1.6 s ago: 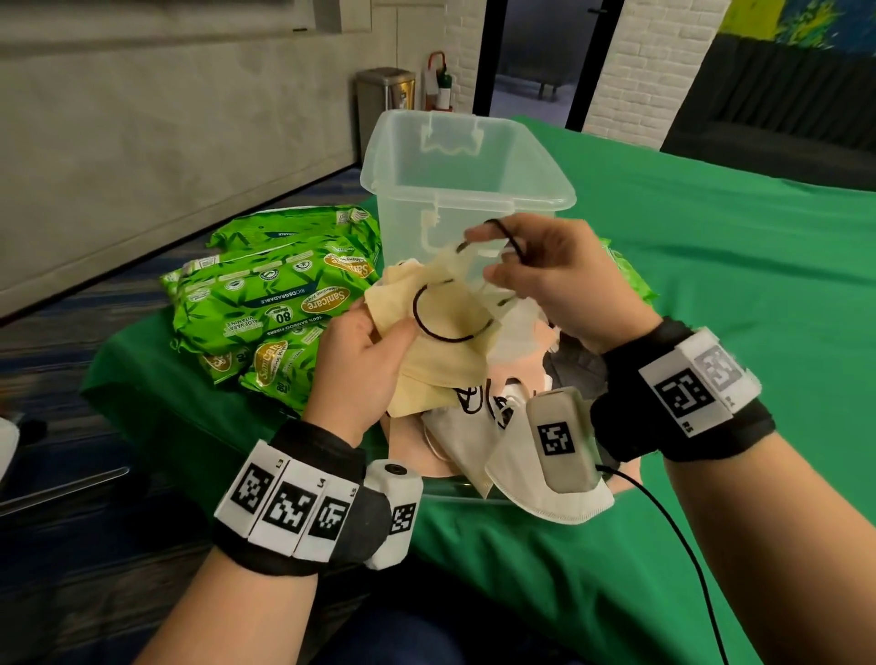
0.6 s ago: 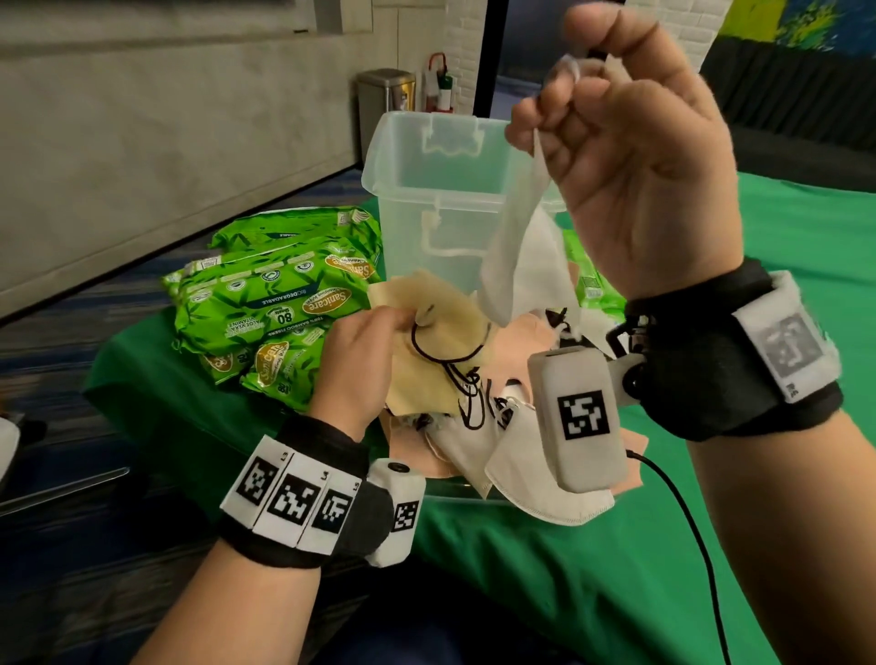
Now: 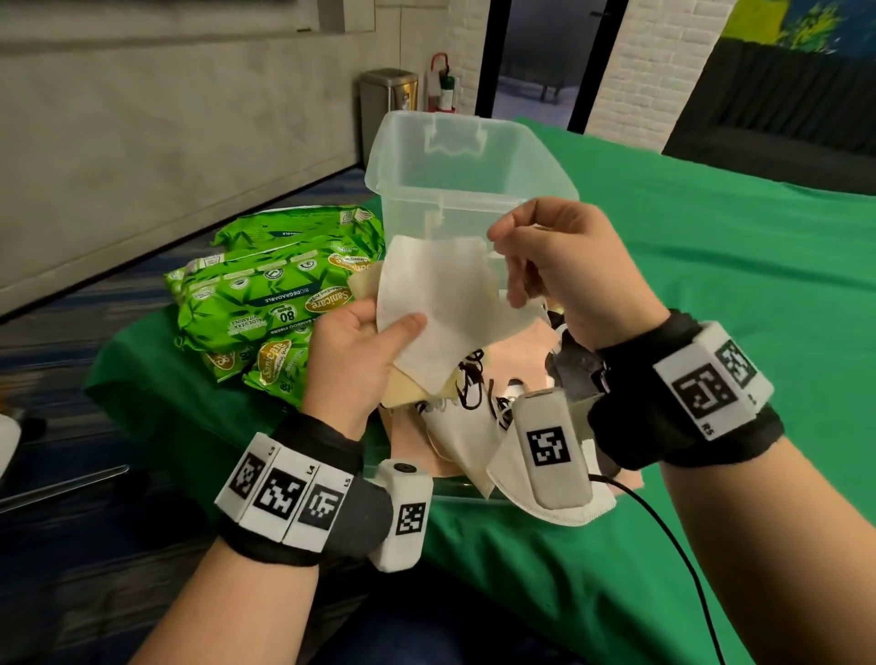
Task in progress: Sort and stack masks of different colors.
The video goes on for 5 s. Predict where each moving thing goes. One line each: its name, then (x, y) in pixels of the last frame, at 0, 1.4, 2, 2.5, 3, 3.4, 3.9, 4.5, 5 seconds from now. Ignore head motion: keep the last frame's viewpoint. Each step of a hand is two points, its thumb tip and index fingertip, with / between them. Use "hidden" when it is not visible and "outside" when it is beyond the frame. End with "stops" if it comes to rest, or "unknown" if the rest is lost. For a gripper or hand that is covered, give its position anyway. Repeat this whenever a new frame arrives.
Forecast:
stack of pale yellow masks: (408, 389) (403, 288) (411, 291) (422, 359) (433, 340) (427, 383) (424, 350) (421, 351) (414, 364)
white mask: (445, 304) (452, 365) (454, 365) (506, 349) (543, 378) (497, 374) (502, 314) (497, 382) (486, 365)
left hand: (423, 320)/(422, 304) (438, 305)/(460, 308) (448, 319)/(462, 305) (422, 330)/(440, 303) (428, 331)/(400, 278) (446, 339)/(443, 305) (427, 323)/(427, 289) (426, 326)/(426, 270) (431, 328)/(437, 277)
right hand: (501, 244)/(497, 241) (428, 313)/(431, 284) (437, 293)/(434, 281) (458, 276)/(458, 238) (485, 342)/(479, 301) (437, 334)/(424, 285) (492, 263)/(517, 257) (449, 351)/(446, 320) (440, 323)/(447, 273)

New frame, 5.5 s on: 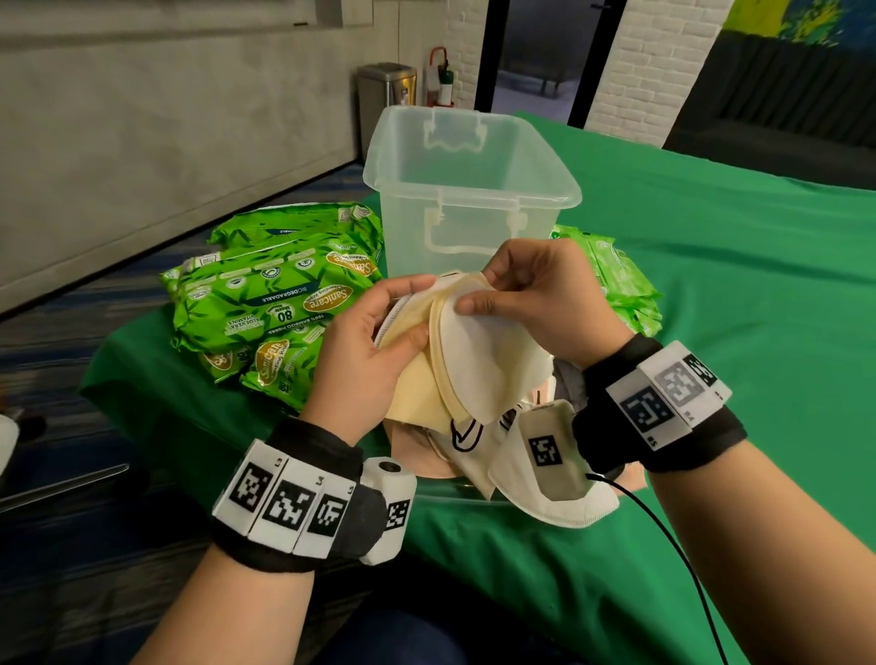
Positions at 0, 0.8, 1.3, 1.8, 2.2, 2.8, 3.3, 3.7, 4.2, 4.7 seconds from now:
stack of pale yellow masks: (422, 367) (411, 293) (404, 277) (434, 276) hidden hidden hidden (472, 294) hidden hidden
white mask: (490, 357) (456, 353) (450, 337) (452, 356) (454, 360) (452, 357) (430, 329) (423, 321) (447, 359) (431, 314)
left hand: (432, 327)/(438, 279) (447, 313)/(451, 286) (417, 313)/(422, 253) (423, 314)/(434, 266) (436, 317)/(438, 282) (446, 336)/(432, 281) (412, 303)/(387, 261) (427, 302)/(360, 205) (456, 319)/(414, 225) (408, 331)/(425, 327)
right hand: (449, 305)/(482, 290) (436, 286)/(469, 283) (456, 288)/(473, 250) (440, 300)/(456, 285) (439, 291)/(466, 289) (438, 282)/(466, 255) (445, 383)/(435, 314) (473, 341)/(458, 306) (451, 362)/(442, 318) (516, 400)/(505, 357)

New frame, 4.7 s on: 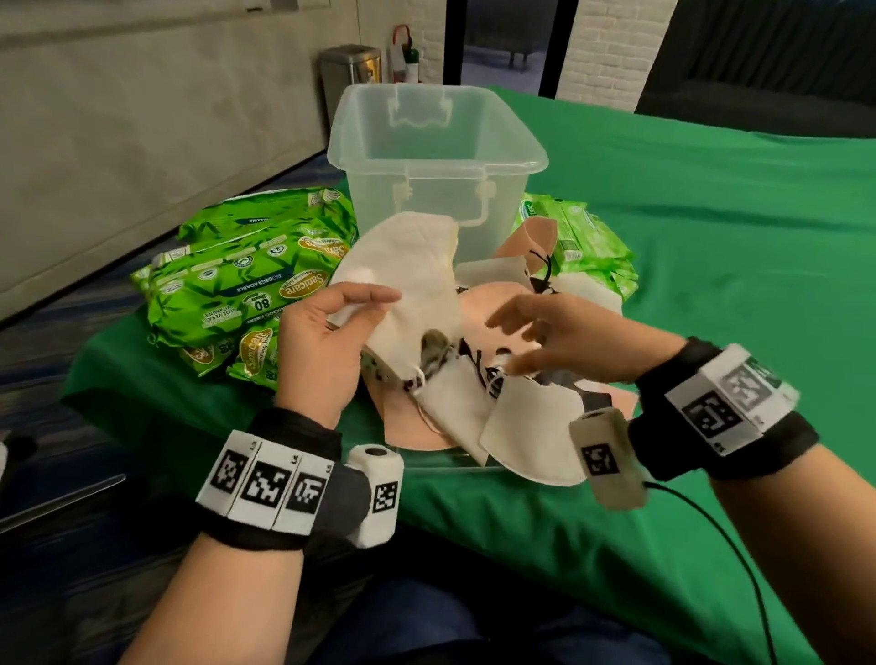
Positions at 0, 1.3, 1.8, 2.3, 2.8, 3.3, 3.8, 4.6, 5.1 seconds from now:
white mask: (405, 285) (431, 343) (403, 237) (403, 230) (427, 226) hidden hidden hidden hidden
white mask: (534, 432) (416, 304) (427, 327) (384, 303) (396, 274) (407, 295) (416, 261) (388, 257) (389, 250)
black mask: hidden (415, 257) (450, 261) (441, 306) (456, 316) (478, 273) (449, 341) (442, 285) (439, 295)
left hand: (385, 305)/(400, 297) (339, 251)/(416, 263) (402, 291)/(389, 253) (411, 298)/(401, 270) (421, 301)/(413, 270) (399, 294)/(394, 246) (415, 307)/(422, 264) (397, 307)/(409, 260) (386, 267)/(405, 256)
right hand: (497, 363)/(484, 323) (453, 291)/(448, 284) (503, 272)/(490, 235) (486, 305)/(466, 297) (467, 274)/(482, 263) (501, 251)/(534, 239) (436, 303)/(460, 285) (469, 241)/(464, 231) (452, 244)/(455, 239)

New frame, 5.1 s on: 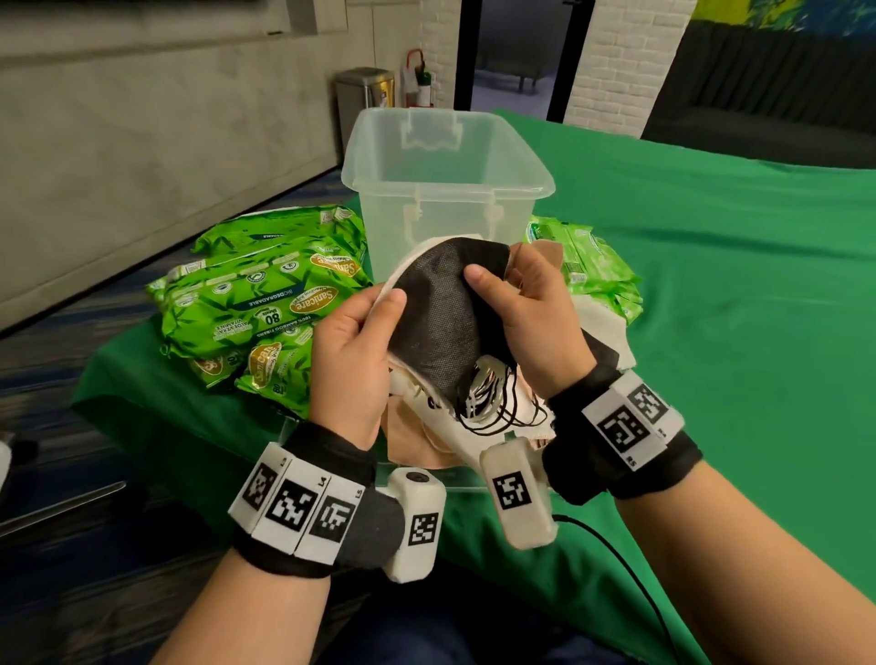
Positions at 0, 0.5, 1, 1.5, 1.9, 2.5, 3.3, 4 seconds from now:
black mask: (446, 315) (461, 339) (430, 316) (415, 314) (441, 322) (446, 340) (449, 317) (460, 296)
left hand: (395, 287)/(414, 277) (455, 323)/(445, 270) (412, 332)/(402, 250) (390, 311)/(378, 232) (423, 312)/(420, 236) (426, 315)/(435, 279) (427, 300)/(429, 253) (445, 280)/(438, 228)
right hand: (460, 266)/(464, 261) (441, 287)/(473, 277) (477, 334)/(452, 272) (508, 359)/(459, 264) (475, 253)/(469, 244) (463, 278)/(493, 257) (453, 258)/(482, 232) (453, 289)/(458, 257)

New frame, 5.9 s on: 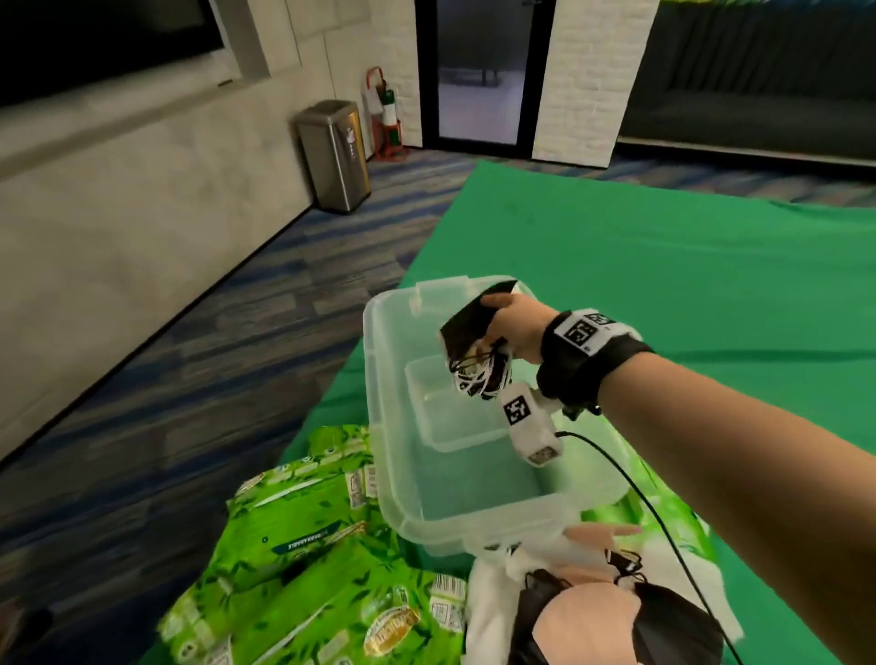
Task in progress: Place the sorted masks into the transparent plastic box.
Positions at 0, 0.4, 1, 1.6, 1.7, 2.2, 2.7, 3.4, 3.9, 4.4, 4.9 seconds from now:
peach mask with black ear loops: (589, 627) (589, 627) (589, 627) (589, 627) (589, 627) (589, 627) (599, 651) outside outside outside outside
black mask: (531, 610) (531, 610) (531, 610) (531, 610) (531, 610) (531, 610) (531, 610) (542, 652) outside outside outside

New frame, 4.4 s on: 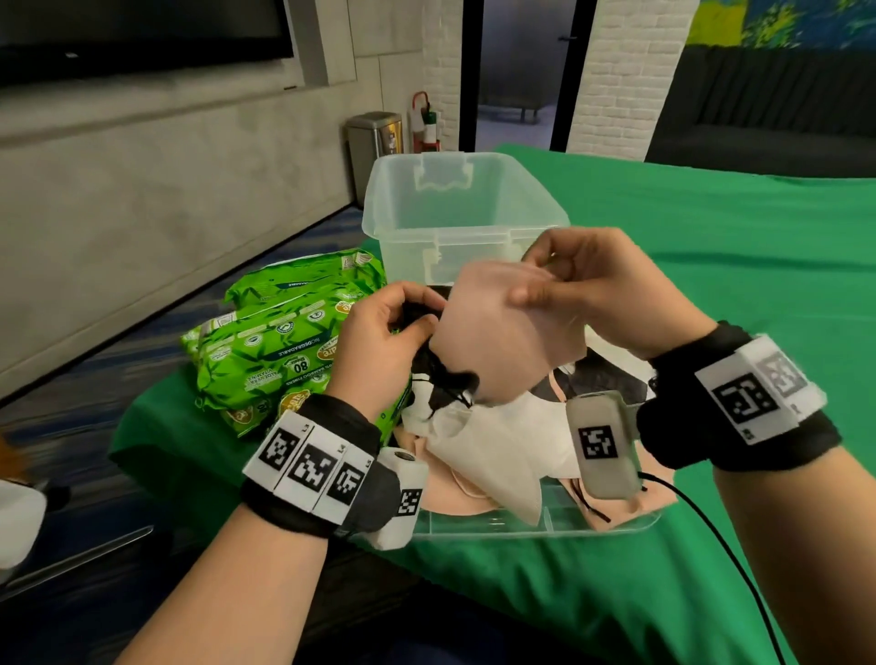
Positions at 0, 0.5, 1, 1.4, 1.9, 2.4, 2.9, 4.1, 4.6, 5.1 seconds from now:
peach mask with black ear loops: (501, 332) (481, 352) (468, 344) (484, 371) (471, 371) (442, 355) (436, 355) (436, 357) (438, 365) hidden
black mask: (431, 357) (437, 306) (473, 307) (499, 309) (482, 296) (426, 284) hidden hidden hidden hidden
black mask: (602, 377) (602, 377) (602, 377) (602, 377) (602, 377) (602, 377) (597, 395) (544, 282) (493, 322) (473, 331)
left hand: (431, 323)/(446, 306) (471, 321)/(487, 316) (442, 322)/(449, 305) (467, 356)/(467, 337) (465, 363)/(474, 340) (418, 352)/(421, 334) (414, 354)/(425, 332) (418, 341)/(429, 324) (422, 287)/(443, 290) (428, 295)/(446, 297)
right hand: (503, 299)/(522, 280) (468, 320)/(487, 319) (498, 318)/(515, 312) (473, 344)/(492, 307) (471, 339)/(487, 306) (555, 325)/(562, 319) (594, 403)/(585, 358) (557, 256)/(582, 267) (516, 283)/(524, 301) (497, 311)/(534, 327)

